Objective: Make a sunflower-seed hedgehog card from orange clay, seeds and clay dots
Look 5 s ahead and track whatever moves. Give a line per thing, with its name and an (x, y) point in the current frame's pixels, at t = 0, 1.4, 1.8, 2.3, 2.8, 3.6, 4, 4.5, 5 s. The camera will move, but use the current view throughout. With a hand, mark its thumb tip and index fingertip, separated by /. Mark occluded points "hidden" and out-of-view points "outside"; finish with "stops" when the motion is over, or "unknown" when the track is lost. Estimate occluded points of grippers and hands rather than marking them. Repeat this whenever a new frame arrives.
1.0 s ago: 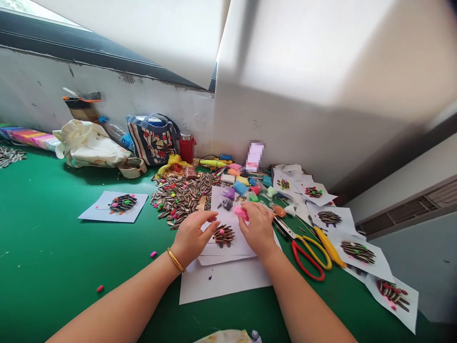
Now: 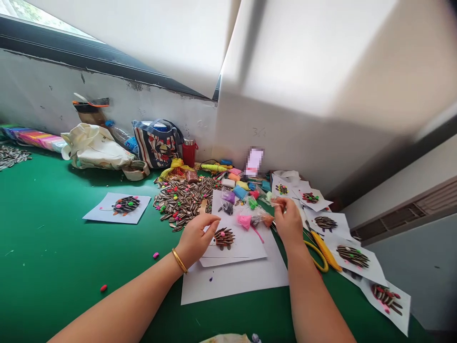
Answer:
small bag of orange clay: (279, 205) (226, 224) (223, 225) (228, 225) (224, 230) stops
left hand: (217, 222)/(220, 222) (217, 221)/(216, 221) (220, 225)/(224, 222) (219, 227)/(222, 220) (223, 232)/(224, 232) (223, 231)/(228, 228) (222, 228)/(224, 226) (221, 227)/(227, 226) (223, 232)/(226, 227)
right hand: (277, 206)/(277, 202) (231, 230)/(230, 217) (230, 229)/(223, 222) (231, 230)/(231, 219) (225, 237)/(225, 230) (231, 235)/(227, 227) (228, 237)/(226, 218) (231, 230)/(229, 230) (229, 236)/(223, 220)

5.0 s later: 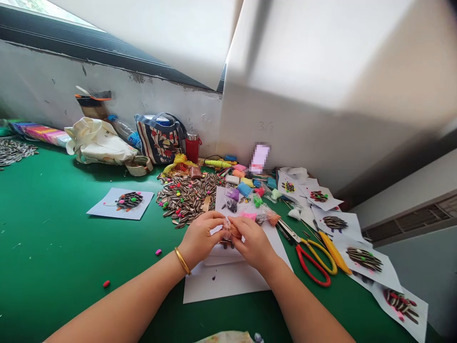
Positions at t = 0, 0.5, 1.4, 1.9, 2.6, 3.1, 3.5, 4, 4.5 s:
small bag of orange clay: (231, 228) (231, 229) (238, 227) (273, 218) (274, 225) (275, 232) stops
left hand: (227, 230)/(230, 225) (225, 227)/(227, 225) (220, 219)/(221, 221) (219, 212)/(221, 210) (220, 216)/(218, 222) (223, 219)/(226, 222) (228, 223)/(229, 233) (206, 207)/(229, 215) (195, 204)/(221, 206)
right hand: (232, 234)/(226, 218) (234, 233)/(227, 218) (237, 230)/(230, 221) (269, 216)/(267, 212) (259, 218)/(253, 215) (235, 228)/(228, 219) (226, 234)/(221, 223) (229, 233)/(222, 226) (201, 271)/(199, 234)

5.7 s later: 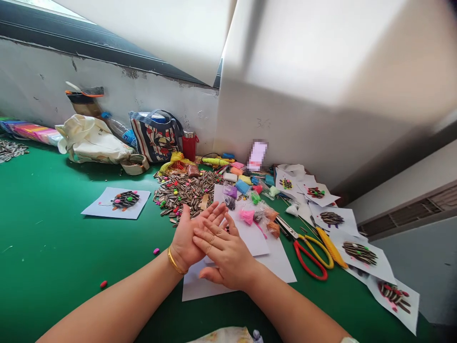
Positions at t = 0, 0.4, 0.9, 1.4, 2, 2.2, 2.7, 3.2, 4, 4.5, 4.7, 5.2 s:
small bag of pink clay: (246, 216) (246, 216) (246, 216) (246, 216) (246, 216) (246, 216) (246, 216) (246, 216) (246, 216) (246, 216) (245, 218) (237, 218)
orange clay dot: hidden hidden hidden hidden hidden (222, 229) (235, 227) (234, 228) stops
left hand: (187, 204)/(218, 203) (192, 204)/(221, 204) (190, 204)/(219, 203) (192, 205)/(221, 204) (206, 210)/(231, 212) (196, 203)/(223, 204) (186, 199)/(208, 199) (187, 200)/(208, 200) (189, 200)/(208, 202) (189, 200)/(208, 202) (189, 200)/(208, 202) (218, 212)/(218, 209)
right hand: (199, 273)/(196, 236) (203, 266)/(200, 231) (204, 265)/(197, 238) (205, 257)/(200, 234) (211, 242)/(206, 237) (227, 231)/(224, 229) (239, 228)/(236, 227) (236, 229)/(235, 228) (236, 228)/(234, 229) (235, 229)/(233, 230) (242, 221)/(241, 216) (238, 223)/(236, 212)

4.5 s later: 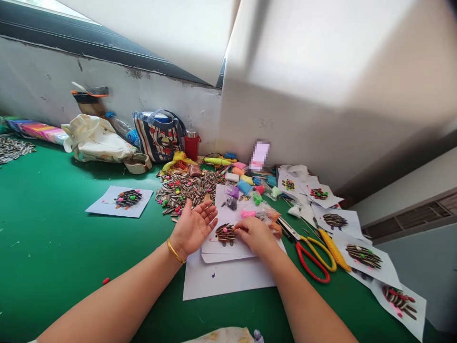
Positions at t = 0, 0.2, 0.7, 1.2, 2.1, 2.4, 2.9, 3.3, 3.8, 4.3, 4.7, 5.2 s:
small bag of pink clay: (248, 213) (246, 218) (239, 218) (230, 226) (233, 229) (234, 230) (234, 228) (240, 215) (247, 210) stops
small bag of green clay: (257, 197) (257, 197) (257, 197) (257, 197) (257, 197) (257, 197) (257, 197) (257, 197) (258, 197) (258, 185) (234, 219) (232, 224)
left hand: (191, 199)/(210, 202) (191, 200)/(210, 202) (219, 212)/(220, 209) (229, 225)/(226, 222) (228, 229)/(229, 226) (229, 231)/(228, 230) (225, 224)/(229, 226) (223, 221)/(227, 210) (218, 215)/(221, 209) (217, 215)/(221, 210) (222, 222)/(227, 218) (227, 227)/(228, 219)
right hand: (237, 229)/(235, 230) (244, 221)/(242, 216) (240, 223)/(237, 212) (229, 233)/(228, 221) (228, 234)/(231, 227) (228, 234)/(231, 230) (229, 234)/(229, 226) (240, 219)/(238, 210) (260, 198)/(262, 194) (258, 190)/(260, 187) (235, 222)/(231, 215) (236, 224)/(231, 222)

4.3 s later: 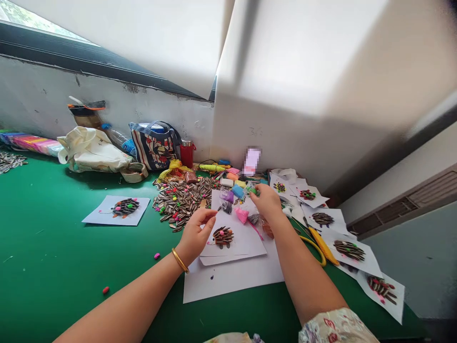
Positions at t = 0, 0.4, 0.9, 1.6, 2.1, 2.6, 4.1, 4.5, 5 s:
small bag of green clay: (251, 190) (230, 221) (228, 226) (231, 229) (230, 228) (227, 227) (228, 233) (228, 234) (233, 232)
left hand: (214, 219)/(217, 214) (219, 225)/(224, 221) (224, 230)/(224, 222) (223, 230)/(227, 223) (225, 232)/(220, 230) (219, 227)/(219, 225) (221, 231)/(219, 237) (225, 235)/(219, 238) (222, 232)/(223, 232)
right hand: (252, 194)/(253, 191) (231, 225)/(227, 218) (232, 227)/(227, 225) (233, 231)/(229, 233) (232, 230)/(227, 229) (233, 228)/(226, 226) (229, 236)/(226, 234) (229, 236)/(226, 237) (233, 234)/(227, 231)

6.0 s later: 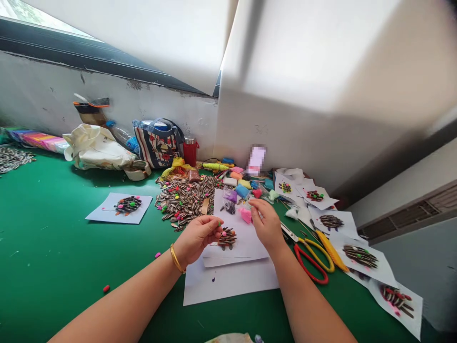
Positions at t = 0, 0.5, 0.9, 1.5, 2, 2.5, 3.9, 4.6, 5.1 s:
green clay dot: (221, 224) (221, 221) (216, 214) (214, 220) (219, 223) hidden (204, 235) (204, 238) (204, 240)
left hand: (222, 220)/(222, 224) (223, 222)/(224, 219) (214, 214)/(217, 212) (215, 217)/(215, 221) (220, 220)/(226, 228) (222, 224)/(226, 233) (191, 207)/(220, 206) stops
right hand: (252, 209)/(247, 203) (244, 221)/(240, 224) (236, 311)/(232, 321) (250, 266)/(247, 271) (221, 228)/(217, 220) (222, 233)/(220, 225) (205, 257)/(202, 232) (203, 262)/(200, 241) (204, 261)/(201, 238)

